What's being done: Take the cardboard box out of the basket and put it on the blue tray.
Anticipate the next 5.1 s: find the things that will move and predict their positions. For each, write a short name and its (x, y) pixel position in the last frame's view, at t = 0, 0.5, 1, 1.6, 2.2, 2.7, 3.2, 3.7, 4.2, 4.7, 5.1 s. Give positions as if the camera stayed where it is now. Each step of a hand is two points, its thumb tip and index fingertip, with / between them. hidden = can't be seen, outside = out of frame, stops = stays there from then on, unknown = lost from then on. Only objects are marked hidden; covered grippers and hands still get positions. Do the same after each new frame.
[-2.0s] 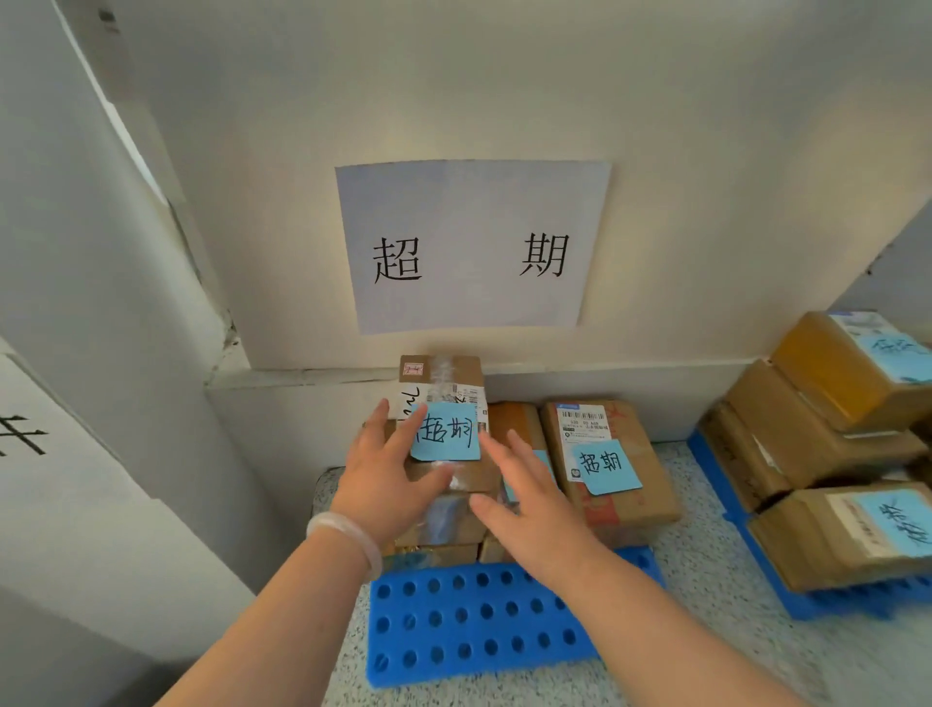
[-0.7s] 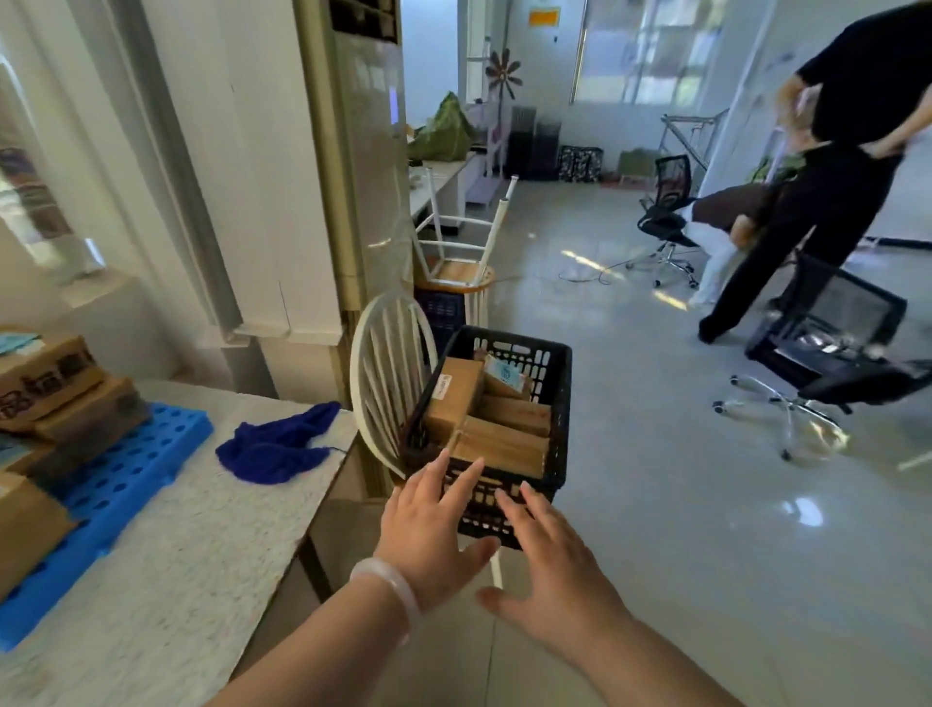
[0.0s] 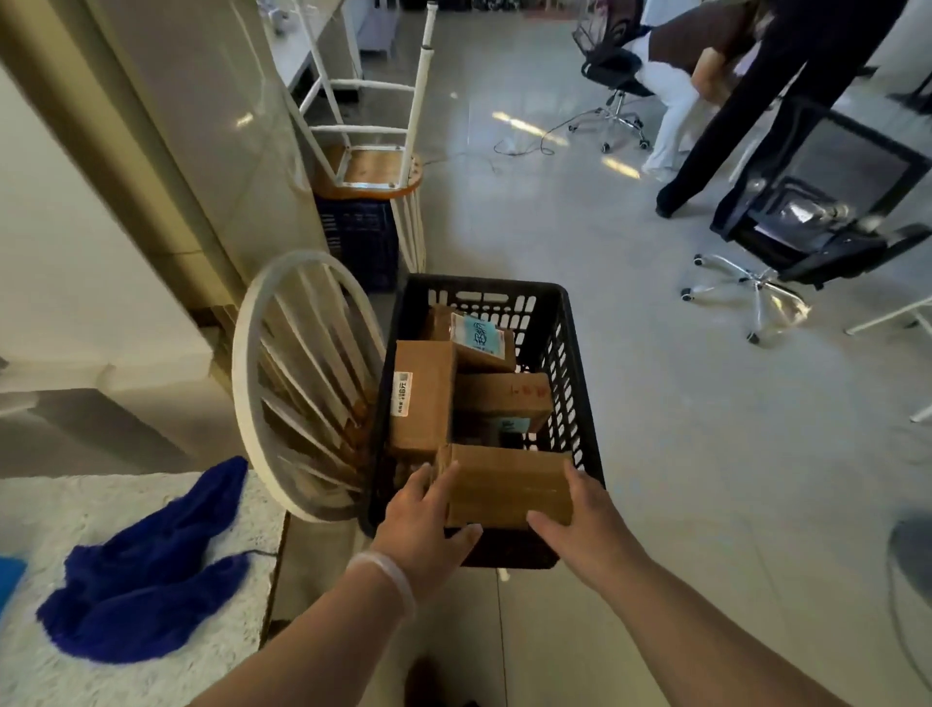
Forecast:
wide cardboard box with QR label and blue note: (505, 487) (507, 488) (541, 451) (616, 378) (659, 381) (412, 553) hidden hidden hidden hidden hidden
left hand: (478, 520)/(454, 454) (471, 477)/(438, 431) (486, 415)/(448, 414) (560, 386)/(482, 344) (606, 364)/(459, 303) (422, 595)/(164, 646) unknown
right hand: (524, 510)/(565, 454) (541, 466)/(562, 461) (616, 411)/(622, 434) (681, 380)/(698, 361) (693, 334)/(659, 334) (480, 485)/(461, 387) unknown

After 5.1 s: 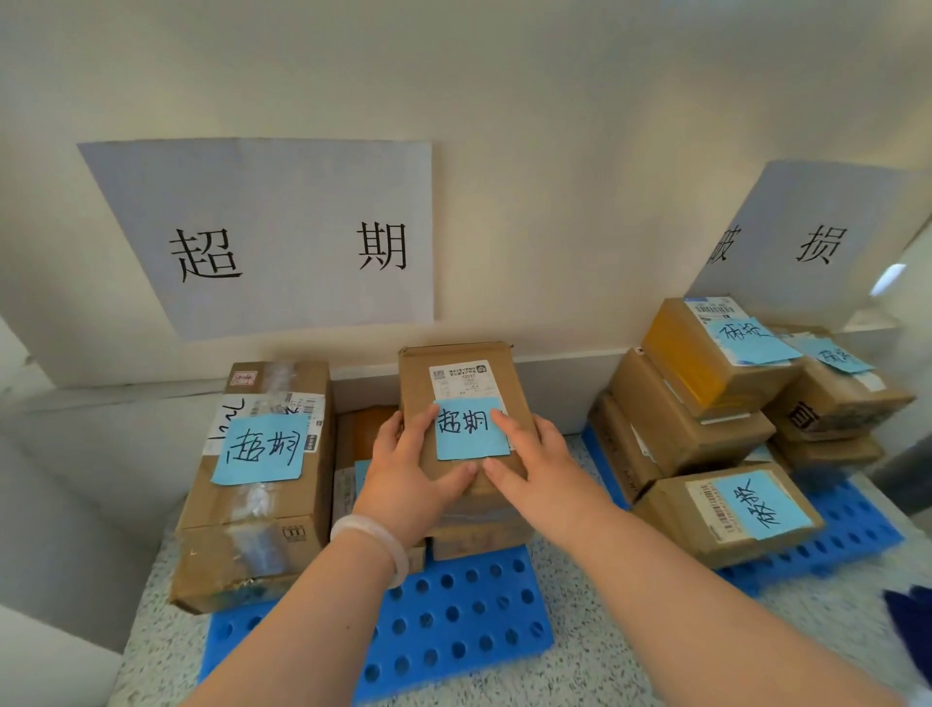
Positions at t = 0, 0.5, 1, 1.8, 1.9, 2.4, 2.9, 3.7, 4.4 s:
left hand: (473, 459)/(437, 398) (647, 623)/(634, 509) outside unknown
right hand: (483, 456)/(494, 404) (639, 663)/(681, 547) outside unknown

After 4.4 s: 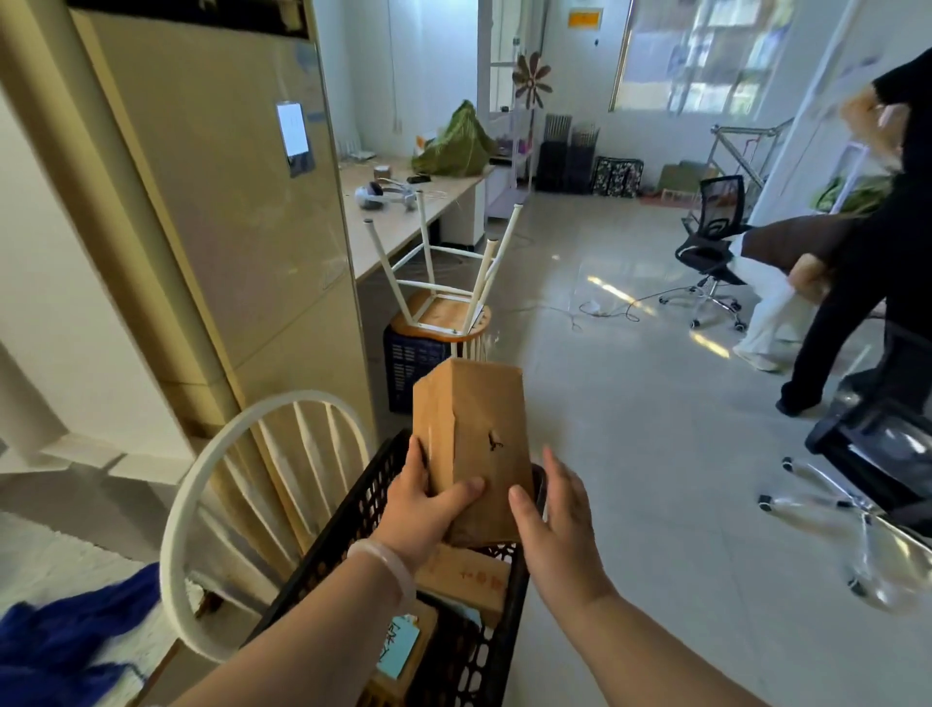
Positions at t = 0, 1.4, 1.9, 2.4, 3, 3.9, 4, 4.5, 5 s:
oblong cardboard box with blue 破损 note: (472, 450) (472, 470) (407, 479) (202, 530) outside outside outside outside outside
left hand: (491, 477)/(416, 428) (453, 502)/(423, 442) (319, 479)/(278, 449) (97, 608)/outside outside outside outside outside outside
right hand: (511, 482)/(538, 442) (500, 483)/(531, 424) (439, 460)/(469, 447) (188, 538)/(265, 461) outside outside outside outside outside

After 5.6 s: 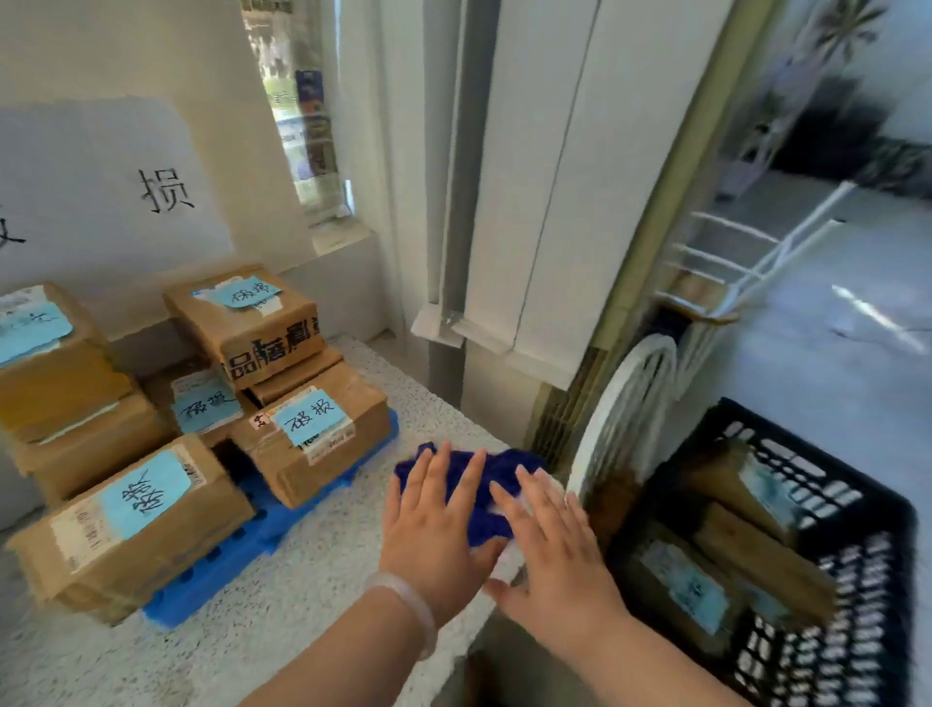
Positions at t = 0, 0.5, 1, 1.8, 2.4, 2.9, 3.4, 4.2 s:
cardboard box with handwritten digits and blue note: (680, 587) (680, 587) (680, 587) (672, 584) (781, 531) (629, 464) outside outside
left hand: (508, 522)/(479, 438) (718, 644)/(715, 535) (763, 601)/(726, 523) (701, 599)/(637, 562) (807, 559)/(768, 485) (681, 546)/(595, 422) outside outside
right hand: (478, 576)/(496, 476) (696, 653)/(737, 569) (790, 631)/(813, 576) (710, 602)/(700, 555) (807, 556)/(821, 500) (661, 530)/(722, 413) outside outside

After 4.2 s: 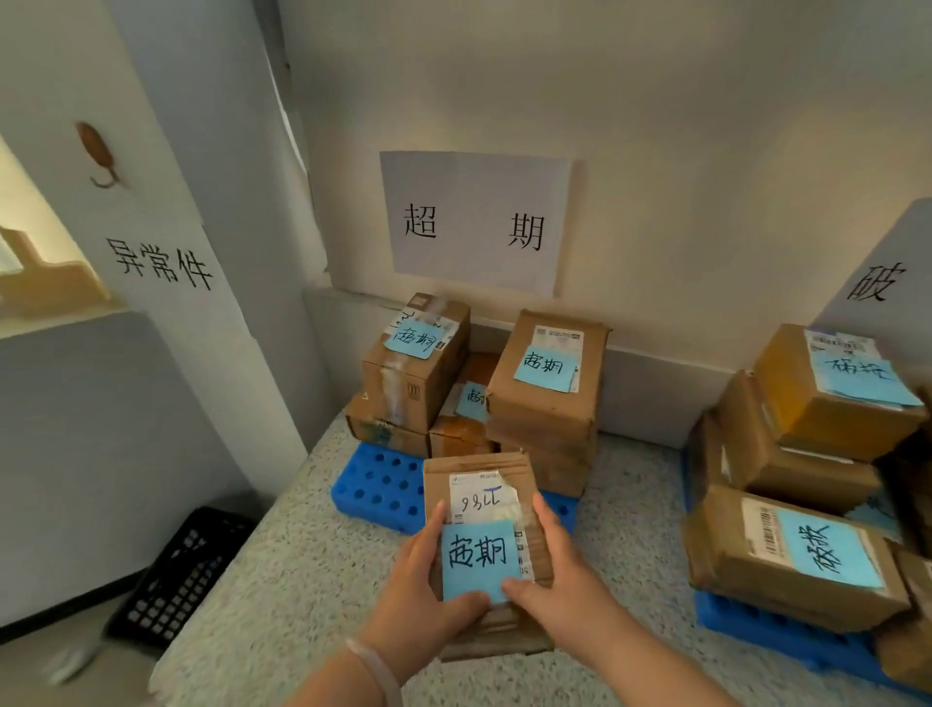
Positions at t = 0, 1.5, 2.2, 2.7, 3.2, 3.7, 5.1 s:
cardboard box with handwritten digits and blue note: (488, 551) (386, 477) stops
left hand: (492, 594)/(445, 495) (365, 510)/(369, 491) (400, 538)/(406, 474) outside unknown
right hand: (503, 578)/(536, 490) (382, 518)/(399, 462) (397, 567)/(419, 491) outside unknown

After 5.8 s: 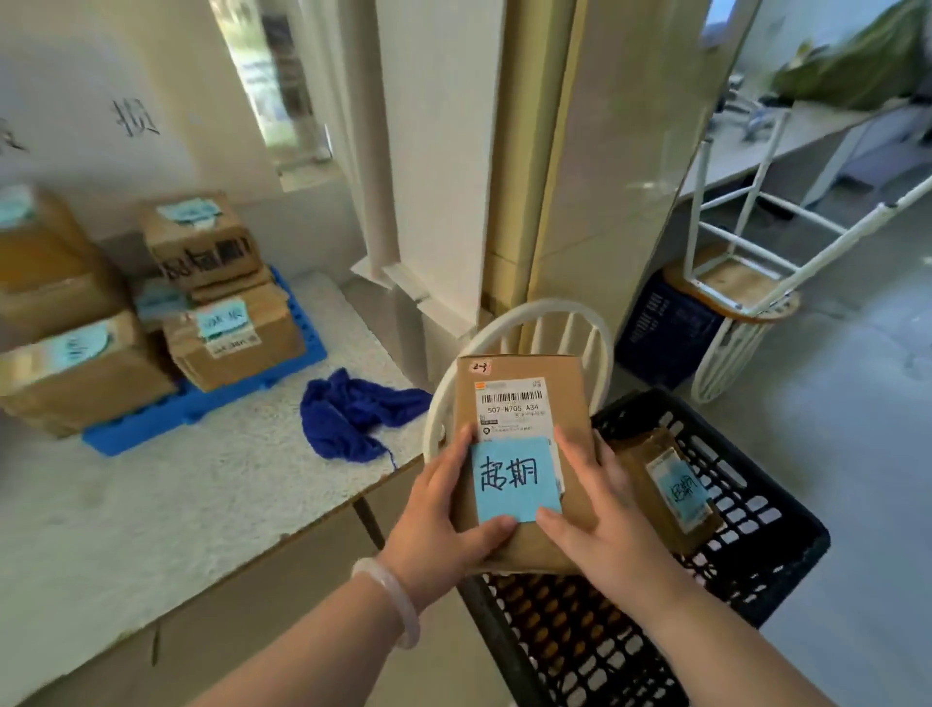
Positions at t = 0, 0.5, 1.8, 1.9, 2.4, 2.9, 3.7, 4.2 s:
cardboard box with red print, barcode and blue note: (521, 461) outside outside outside outside outside outside outside
left hand: (519, 517)/(470, 419) outside outside outside outside outside outside outside
right hand: (534, 510)/(560, 424) outside outside outside outside outside outside outside

